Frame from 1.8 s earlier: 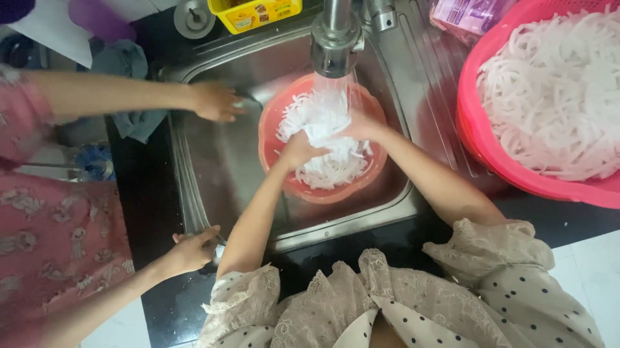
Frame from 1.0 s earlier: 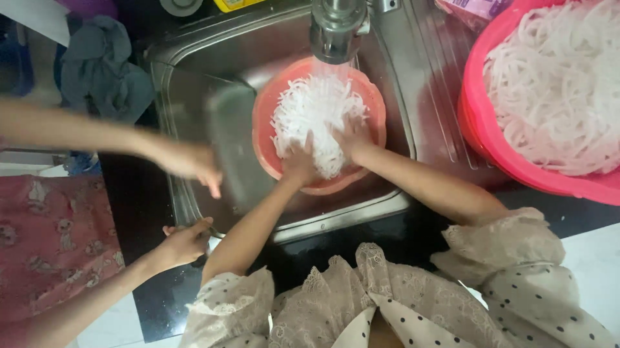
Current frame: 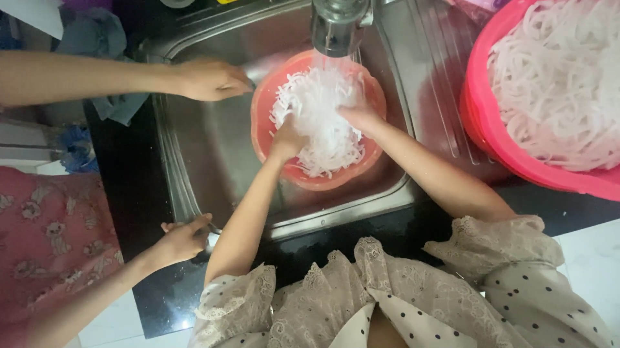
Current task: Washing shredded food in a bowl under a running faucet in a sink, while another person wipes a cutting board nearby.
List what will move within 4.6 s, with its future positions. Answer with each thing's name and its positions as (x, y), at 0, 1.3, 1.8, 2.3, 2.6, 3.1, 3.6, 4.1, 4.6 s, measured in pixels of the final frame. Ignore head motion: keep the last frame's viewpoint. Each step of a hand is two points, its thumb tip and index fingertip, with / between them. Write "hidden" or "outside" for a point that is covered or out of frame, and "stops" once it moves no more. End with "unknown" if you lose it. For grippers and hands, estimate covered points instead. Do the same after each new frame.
bunch of white shredded food: (320, 121) (325, 129) (321, 124) (322, 122) (321, 124) (322, 128) (327, 133) (324, 130) (323, 135)
left hand: (307, 139)/(295, 118) (306, 120)/(290, 100) (316, 130)/(306, 110) (319, 134)/(310, 107) (306, 135)/(303, 114) (294, 99)/(287, 87) (323, 118)/(318, 92) (329, 154)/(296, 105) (321, 133)/(312, 106)
right hand: (330, 111)/(356, 76) (341, 90)/(351, 73) (325, 106)/(332, 96) (332, 116)/(335, 97) (336, 125)/(322, 105) (329, 96)/(322, 82) (306, 107)/(309, 93) (339, 154)/(337, 94) (325, 134)/(333, 121)

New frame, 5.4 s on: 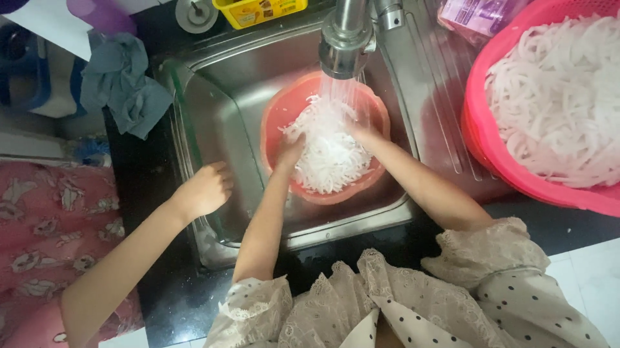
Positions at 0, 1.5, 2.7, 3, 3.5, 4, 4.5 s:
left hand: (309, 133)/(288, 134) (328, 139)/(325, 140) (350, 106)/(341, 100) (333, 118)/(322, 106) (339, 116)/(324, 109) (315, 115)/(330, 108) (330, 104)/(335, 105)
right hand: (351, 124)/(355, 117) (330, 153)/(337, 140) (328, 97)/(333, 96) (331, 90)/(335, 87) (332, 104)/(337, 95) (331, 102)/(338, 95) (324, 101)/(327, 102)

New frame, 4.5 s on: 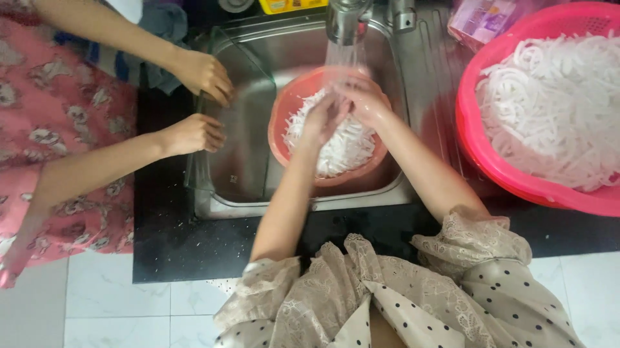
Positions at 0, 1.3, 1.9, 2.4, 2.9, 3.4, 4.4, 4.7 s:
bunch of white shredded food: (330, 137) (331, 127) (328, 125) (325, 108) (333, 117) (337, 136) (335, 135) (342, 144)
left hand: (336, 88)/(341, 90) (315, 130)/(311, 108) (338, 162)/(313, 122) (328, 132)/(309, 113) (318, 114)/(308, 86) (338, 132)/(330, 96) (307, 126)/(313, 126) (325, 107)/(330, 95)
right hand: (329, 81)/(333, 84) (340, 125)/(350, 100) (336, 131)/(359, 137) (328, 115)/(350, 104) (356, 111)/(360, 102) (347, 115)/(342, 103) (356, 125)/(366, 109) (346, 128)/(352, 114)

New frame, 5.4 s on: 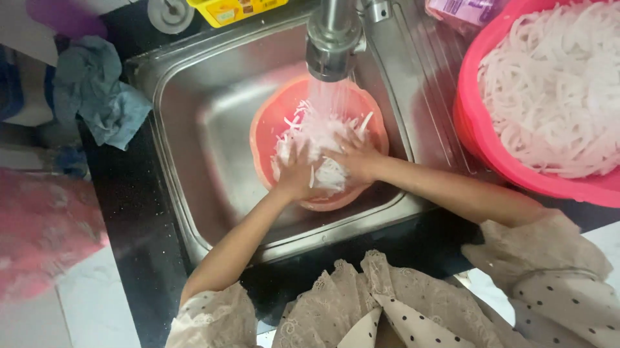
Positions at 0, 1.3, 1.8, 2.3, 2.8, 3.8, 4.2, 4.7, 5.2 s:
left hand: (326, 196)/(324, 157) (328, 166)/(301, 131) (303, 155)/(300, 128) (312, 189)/(286, 139) (340, 187)/(322, 158) (303, 153)/(287, 119) (320, 155)/(295, 119) (302, 146)/(296, 118) (296, 150)/(298, 143)
right hand: (348, 190)/(320, 153) (323, 137)/(330, 128) (314, 151)/(320, 126) (339, 149)/(349, 120) (308, 162)/(337, 144) (332, 118)/(340, 105) (315, 129)/(319, 125) (332, 133)/(339, 130) (332, 150)/(339, 135)

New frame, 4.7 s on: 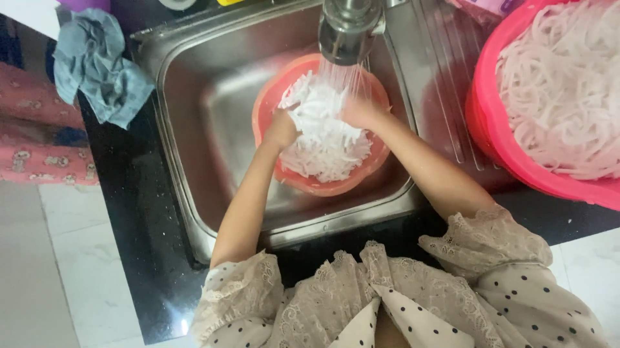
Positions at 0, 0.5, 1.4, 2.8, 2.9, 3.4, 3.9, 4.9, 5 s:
left hand: (308, 132)/(303, 102) (301, 134)/(304, 128) (305, 108)/(311, 101) (328, 166)/(312, 112) (329, 150)/(308, 108) (291, 123)/(290, 95) (327, 151)/(298, 114) (303, 146)/(306, 126) (304, 120)/(306, 117)
right hand: (339, 119)/(346, 117) (339, 137)/(346, 122) (275, 171)/(283, 174) (331, 161)/(345, 109) (317, 150)/(329, 113) (336, 118)/(342, 98) (327, 111)/(336, 118) (337, 139)/(335, 114) (340, 116)/(343, 109)

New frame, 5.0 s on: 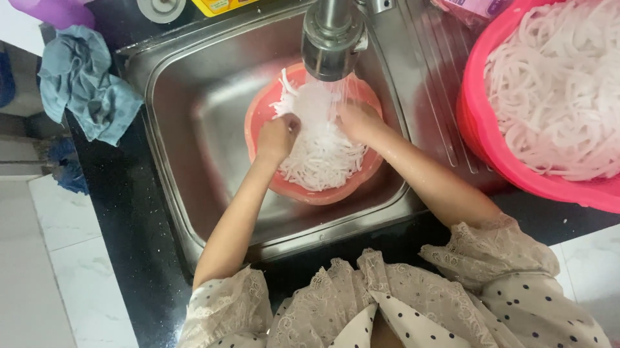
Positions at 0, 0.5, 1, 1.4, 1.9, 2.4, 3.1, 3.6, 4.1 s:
left hand: (297, 128)/(299, 125) (339, 124)/(332, 115) (300, 94)/(338, 96) (293, 89)/(343, 83) (302, 66)/(343, 56) (257, 105)/(294, 90) (271, 82)/(304, 56) (320, 194)/(294, 139) (322, 166)/(306, 140)
right hand: (333, 123)/(336, 115) (336, 118)/(338, 104) (343, 80)/(334, 81) (350, 83)/(341, 84) (350, 72)/(344, 76) (356, 62)/(311, 64) (340, 71)/(336, 67) (324, 133)/(351, 120) (316, 146)/(327, 134)

